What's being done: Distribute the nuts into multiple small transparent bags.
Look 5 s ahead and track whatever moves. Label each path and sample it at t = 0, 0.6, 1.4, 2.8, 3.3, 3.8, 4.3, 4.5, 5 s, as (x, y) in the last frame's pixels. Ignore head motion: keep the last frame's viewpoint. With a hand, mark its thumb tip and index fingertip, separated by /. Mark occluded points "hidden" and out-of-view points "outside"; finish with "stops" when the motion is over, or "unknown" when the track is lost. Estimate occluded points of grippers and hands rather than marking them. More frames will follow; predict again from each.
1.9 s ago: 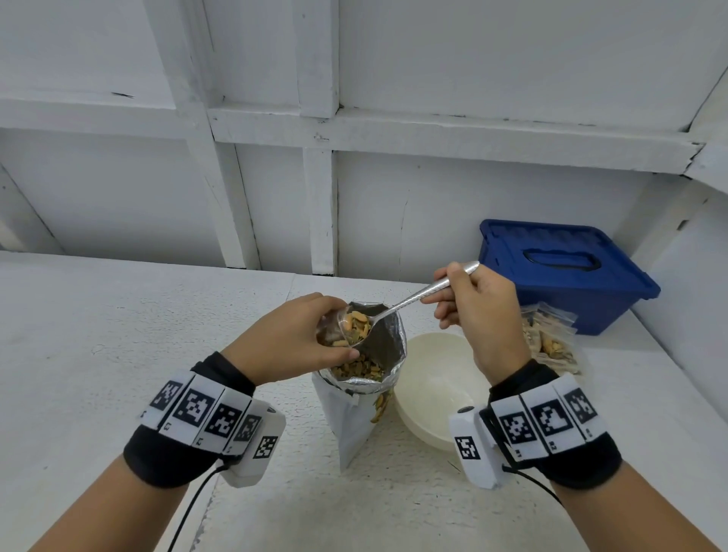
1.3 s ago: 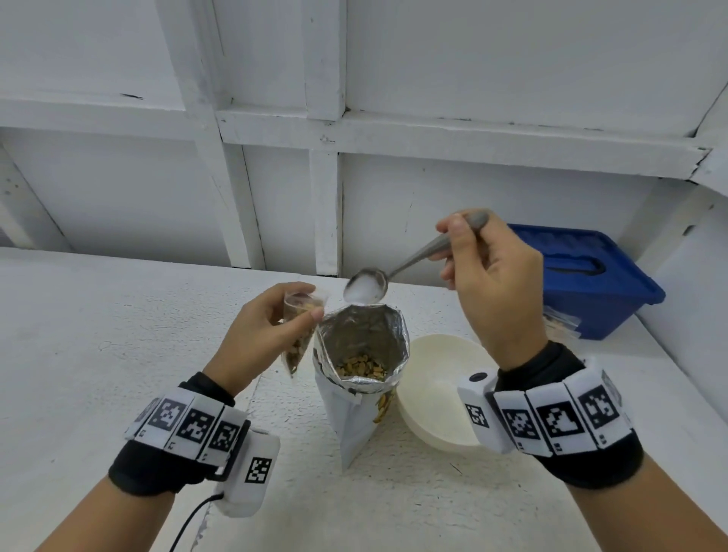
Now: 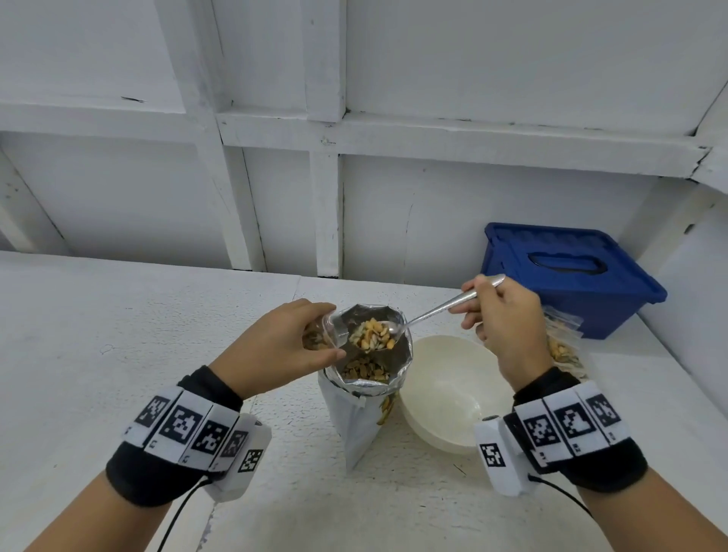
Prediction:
metal spoon: (428, 314) (409, 276) (423, 324) (395, 362) stops
small transparent zip bag: (321, 335) (340, 323) (308, 328) (438, 288) (577, 315) (533, 341) hidden hidden hidden
left hand: (352, 354)/(345, 301) (372, 338)/(360, 297) (338, 317)/(330, 287) (332, 280)/(338, 276) (279, 367)/(271, 347) (288, 385)/(275, 350) (288, 385)/(277, 351) (288, 385)/(277, 351) (287, 364)/(282, 348)
right hand: (482, 274)/(464, 288) (453, 231)/(437, 240) (467, 286)/(452, 293) (478, 255)/(468, 253) (596, 312)/(590, 313) (543, 341)/(544, 335) (430, 421)/(432, 378) (435, 422)/(431, 394) (458, 366)/(455, 369)

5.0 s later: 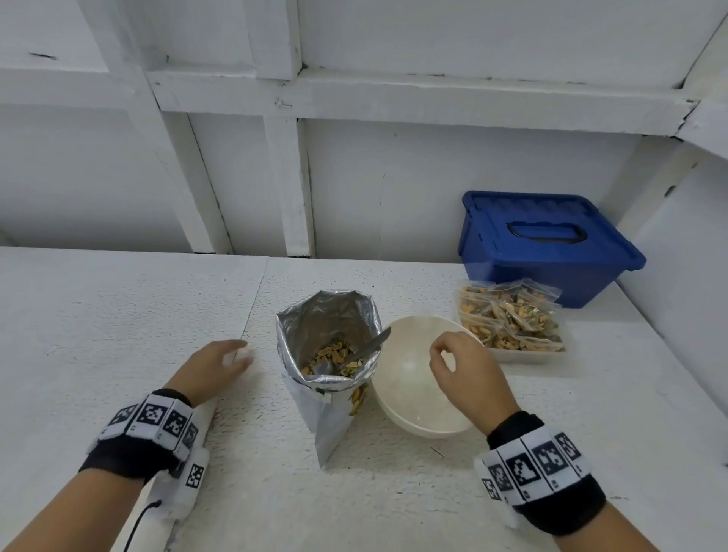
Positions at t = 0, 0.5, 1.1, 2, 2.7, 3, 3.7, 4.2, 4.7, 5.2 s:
metal spoon: (363, 351) hidden hidden hidden hidden hidden hidden (355, 337) (355, 340) (377, 325)
small transparent zip bag: (444, 360) (356, 275) (338, 308) (302, 329) (298, 336) (295, 336) (281, 338) stops
left hand: (254, 354)/(249, 337) (362, 297)/(352, 241) (368, 330)/(352, 275) (340, 352)/(334, 297) (339, 387)/(324, 297) (324, 372)/(313, 312) (308, 361)/(304, 314) (305, 353)/(300, 318) (313, 359)/(303, 320) (302, 365)/(302, 311)
right hand: (434, 348)/(430, 351) (361, 317)/(351, 305) (363, 307)/(354, 307) (349, 330)/(316, 334) (317, 341)/(297, 339) (340, 322)/(320, 309) (353, 332)/(343, 302) (353, 308)/(348, 302) (357, 311)/(350, 316) (420, 279)/(404, 296)

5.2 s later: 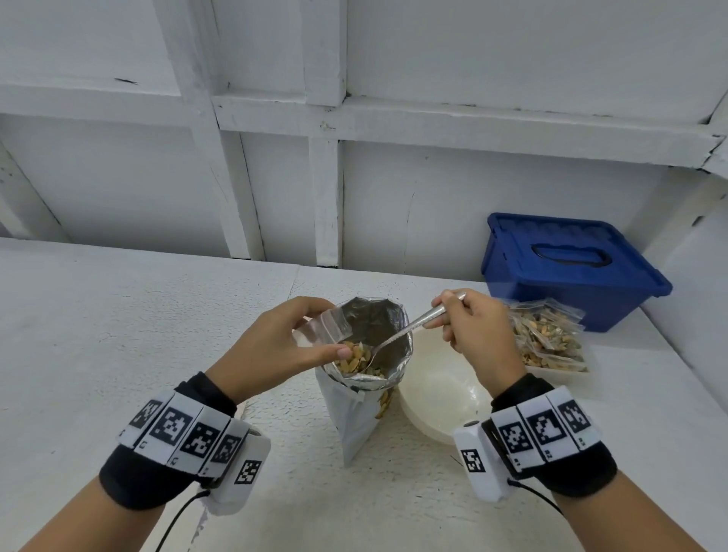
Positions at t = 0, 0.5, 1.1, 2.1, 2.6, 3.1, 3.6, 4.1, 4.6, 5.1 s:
metal spoon: (404, 331) (434, 309) (396, 278) (379, 342) (406, 333) (435, 298) (410, 295) (417, 245) (370, 342) (390, 336)
small transparent zip bag: (325, 329) (330, 332) (351, 317) (320, 335) (321, 330) (331, 329) (343, 324) (318, 329) (309, 332) (309, 331)
left hand: (346, 354)/(342, 309) (359, 370)/(345, 308) (384, 342)/(364, 288) (355, 334)/(339, 303) (356, 341)/(342, 296) (357, 350)/(348, 303) (377, 344)/(361, 298) (347, 322)/(334, 298) (343, 323)/(330, 298) (350, 324)/(333, 297)
right hand: (448, 289)/(433, 303) (498, 271)/(478, 282) (427, 232)/(411, 245) (386, 310)/(376, 322) (451, 288)/(434, 304) (498, 261)/(478, 272) (460, 252)/(442, 265) (480, 205)/(459, 206) (376, 322)/(365, 320) (411, 292)/(398, 309)

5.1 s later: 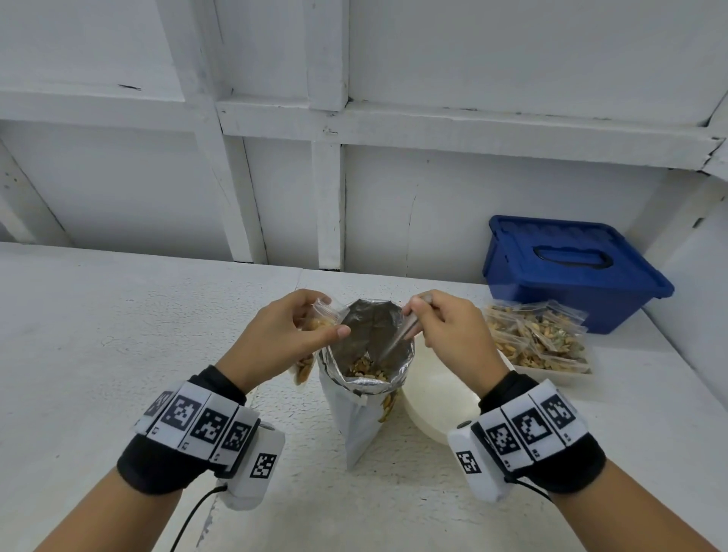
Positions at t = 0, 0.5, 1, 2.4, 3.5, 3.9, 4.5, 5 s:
metal spoon: (395, 338) (417, 323) (426, 291) (412, 351) stops
small transparent zip bag: (314, 333) (313, 331) (335, 326) (343, 297) (382, 326) (390, 336) (419, 299) (566, 311)
left hand: (355, 327)/(338, 299) (347, 334)/(335, 295) (371, 344)/(355, 301) (365, 274)/(364, 264) (375, 284)/(382, 286) (388, 294)/(386, 291) (332, 273)/(336, 265) (272, 363)/(262, 342)
right hand: (415, 294)/(402, 311) (470, 277)/(451, 292) (487, 245)/(467, 260) (386, 321)/(394, 319) (404, 286)/(394, 285) (411, 279)/(397, 297) (455, 264)/(443, 261) (597, 290)/(589, 289)

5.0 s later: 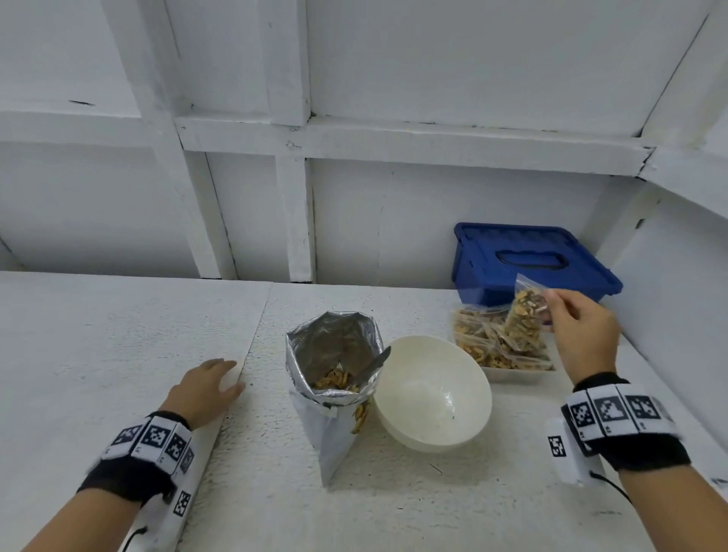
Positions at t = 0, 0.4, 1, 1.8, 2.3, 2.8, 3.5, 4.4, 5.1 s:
small transparent zip bag: (526, 312) (528, 316) (499, 332) hidden hidden hidden hidden hidden hidden
small transparent zip bag: hidden hidden hidden hidden (422, 408) (422, 356) (356, 318) (337, 346) (282, 348)
left hand: (243, 381)/(232, 360) (251, 399)/(234, 366) (251, 398)/(234, 366) (252, 400)/(234, 366) (252, 400)/(233, 367) (253, 388)/(245, 366) (371, 315)/(375, 263) (374, 392)/(360, 314) (312, 369)/(308, 328)
right hand: (552, 291)/(545, 290) (549, 300)/(542, 302) (500, 317)/(497, 310) (415, 430)/(408, 392) (426, 410)/(418, 389) (439, 356)/(432, 360) (372, 315)/(364, 330) (355, 346)/(328, 337) (359, 345)/(359, 335)

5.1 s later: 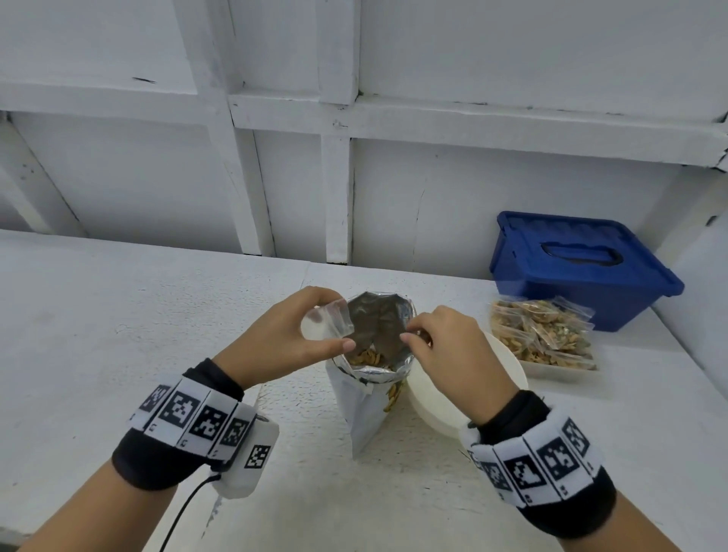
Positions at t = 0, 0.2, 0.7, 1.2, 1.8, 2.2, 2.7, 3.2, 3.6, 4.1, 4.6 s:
metal spoon: hidden hidden (383, 343) (409, 332) (440, 313) (434, 303) (413, 268) (395, 325) (385, 339) (412, 333) (436, 311)
small transparent zip bag: (326, 322) (328, 324) (328, 322) (327, 321) (336, 323) (353, 321) (356, 309) (324, 315) (326, 321) (325, 323) (331, 322)
left hand: (355, 344)/(351, 305) (356, 345)/(350, 308) (356, 342)/(350, 306) (357, 348)/(349, 302) (366, 351)/(352, 300) (382, 349)/(369, 300) (383, 327)/(368, 289) (355, 321)/(342, 292) (360, 323)/(347, 293) (364, 326)/(348, 292) (367, 345)/(349, 295)
right hand: (399, 326)/(398, 316) (368, 340)/(364, 317) (390, 324)/(383, 328) (437, 294)/(422, 311) (492, 280)/(473, 289) (486, 270)/(468, 278) (450, 220)/(433, 230) (405, 298)/(397, 303) (386, 317)/(381, 325) (447, 290)/(431, 306) (487, 274)/(468, 286)

